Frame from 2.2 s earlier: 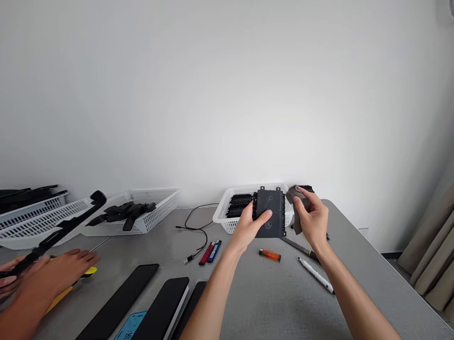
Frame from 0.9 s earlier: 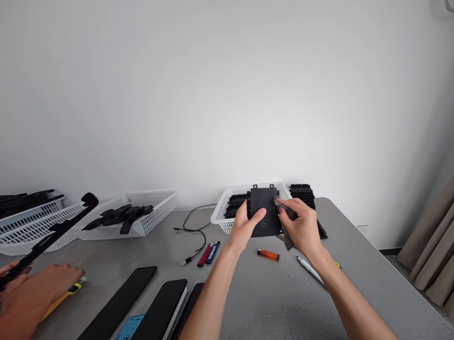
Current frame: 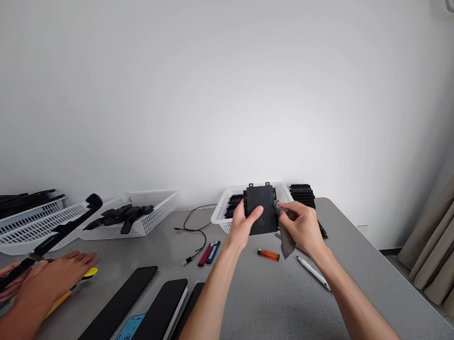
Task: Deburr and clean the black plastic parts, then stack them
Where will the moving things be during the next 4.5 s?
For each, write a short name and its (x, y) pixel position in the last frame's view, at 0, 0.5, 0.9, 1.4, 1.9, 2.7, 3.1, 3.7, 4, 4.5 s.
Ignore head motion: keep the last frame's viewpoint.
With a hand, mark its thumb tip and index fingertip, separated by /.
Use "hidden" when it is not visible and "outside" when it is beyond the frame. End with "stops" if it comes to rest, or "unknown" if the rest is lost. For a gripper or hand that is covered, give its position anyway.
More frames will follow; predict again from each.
black ridged plastic plate: (261, 209) (251, 204) (262, 207) (274, 211) (270, 210) (272, 201) (278, 207) (268, 200) stops
gray sandpaper piece: (286, 234) (289, 225) (274, 269) stops
white marker pen: (314, 274) (314, 274) (314, 274) (314, 274) (314, 274) (314, 274) (314, 274) (314, 274) (315, 267) (313, 201)
left hand: (263, 206)/(260, 197) (253, 201)/(249, 192) (263, 205)/(258, 194) (263, 203)/(275, 199) (260, 200)/(259, 195) (271, 212)/(258, 200) (268, 209)/(266, 205) (267, 211)/(261, 207) stops
right hand: (283, 213)/(274, 206) (289, 230)/(281, 235) (276, 215)/(263, 219) (275, 210)/(272, 196) (280, 208)/(280, 186) (278, 205)/(280, 200) (286, 202)/(290, 194) (313, 272)/(308, 260) (311, 259)/(302, 257) (302, 202)/(296, 212)

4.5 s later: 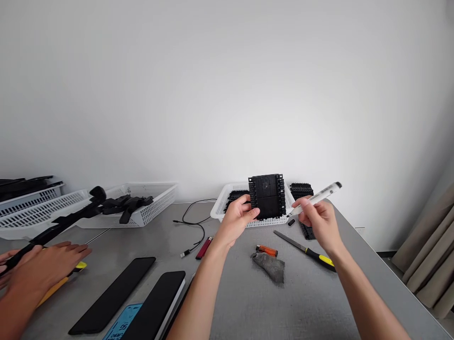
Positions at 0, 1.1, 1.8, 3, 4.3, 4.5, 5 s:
black ridged plastic plate: (267, 196) (272, 199) (272, 201) (282, 210) (284, 210) (268, 197) (257, 193)
white marker pen: (314, 199) (286, 203) (295, 215) (312, 211) (326, 208) (337, 203) (302, 270)
left hand: (265, 208)/(260, 203) (270, 213)/(264, 205) (271, 212)/(266, 206) (279, 219)/(274, 209) (278, 218)/(273, 207) (264, 206)/(261, 200) (253, 200)/(250, 195)
right hand: (301, 200)/(294, 210) (280, 211)/(289, 230) (286, 212)/(284, 212) (298, 205)/(294, 198) (306, 203)/(302, 193) (314, 208)/(311, 194) (308, 298)/(297, 260)

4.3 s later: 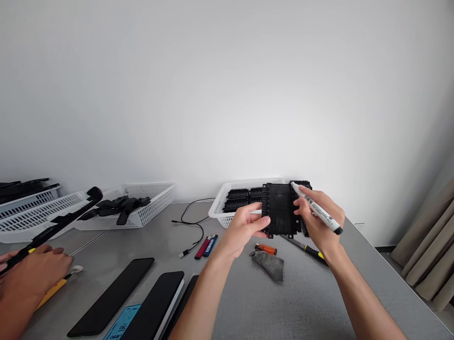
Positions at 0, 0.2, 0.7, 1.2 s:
black ridged plastic plate: (281, 209) (265, 196) (254, 192) (278, 232)
white marker pen: (317, 209) (330, 203) (301, 268) (296, 260)
left hand: (274, 217)/(270, 206) (261, 205)/(258, 198) (249, 199)/(247, 194) (272, 223)/(277, 230)
right hand: (303, 201)/(299, 191) (311, 206)/(308, 192) (307, 295)/(296, 257) (306, 237)/(298, 232)

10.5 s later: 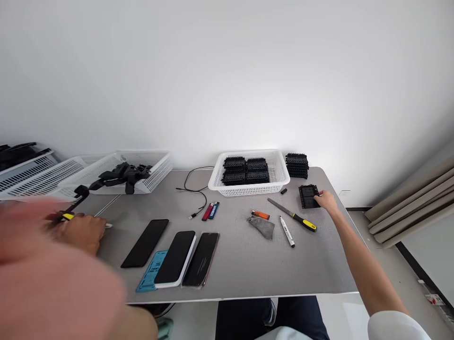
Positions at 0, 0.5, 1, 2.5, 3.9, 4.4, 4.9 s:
black ridged plastic plate: (309, 196) (309, 192) (284, 193) (264, 183) (266, 180) (274, 184) (276, 185)
orange lighter: (260, 214) (260, 214) (260, 214) hidden (280, 194) (264, 201) (265, 201)
right hand: (315, 196)/(318, 195) (316, 199)/(319, 196) (287, 201)/(291, 196) (284, 176)/(284, 185) (280, 185)/(279, 198) (263, 193)/(264, 203) (263, 195)/(265, 202)

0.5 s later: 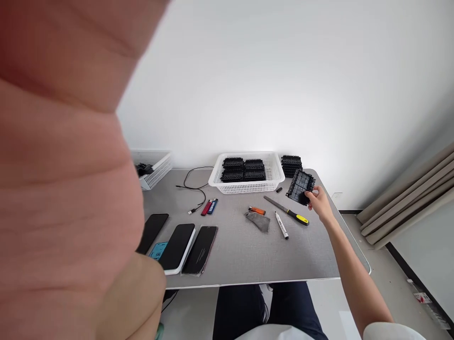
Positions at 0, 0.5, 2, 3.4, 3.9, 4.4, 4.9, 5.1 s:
black ridged plastic plate: (301, 187) (278, 186) (260, 176) (262, 174) (269, 177) (271, 178) (264, 176) (262, 176)
orange lighter: (257, 211) (257, 211) hidden (274, 184) (261, 191) (261, 191) (269, 187) (272, 185)
right hand: (307, 193)/(310, 191) (280, 192)/(285, 188) (278, 170)/(278, 179) (275, 176)/(273, 188) (259, 184)/(260, 193) (260, 185)/(261, 192) (269, 181)/(269, 188) (273, 179)/(273, 186)

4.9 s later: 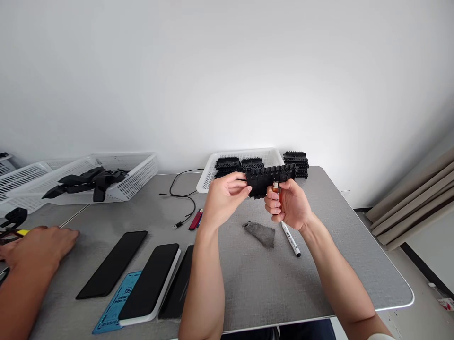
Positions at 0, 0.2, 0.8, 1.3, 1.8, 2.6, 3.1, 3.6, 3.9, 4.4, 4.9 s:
orange lighter: (279, 195) (283, 192) (288, 188) (273, 199) (277, 200) (299, 176) (287, 186) (273, 197) (275, 197) (280, 191) (275, 197)
left hand: (254, 188)/(250, 182) (252, 187)/(247, 182) (250, 187)/(245, 182) (257, 190)/(257, 184) (256, 186)/(251, 180) (261, 184)/(261, 175) (260, 189)/(257, 176) (262, 192)/(265, 181) (263, 194)/(267, 182) (261, 191)/(262, 182) (261, 190)/(261, 181)
right hand: (278, 186)/(279, 196) (284, 184)/(284, 193) (290, 180)/(290, 191) (272, 191)/(273, 201) (270, 183)/(276, 196) (281, 180)/(293, 180) unknown

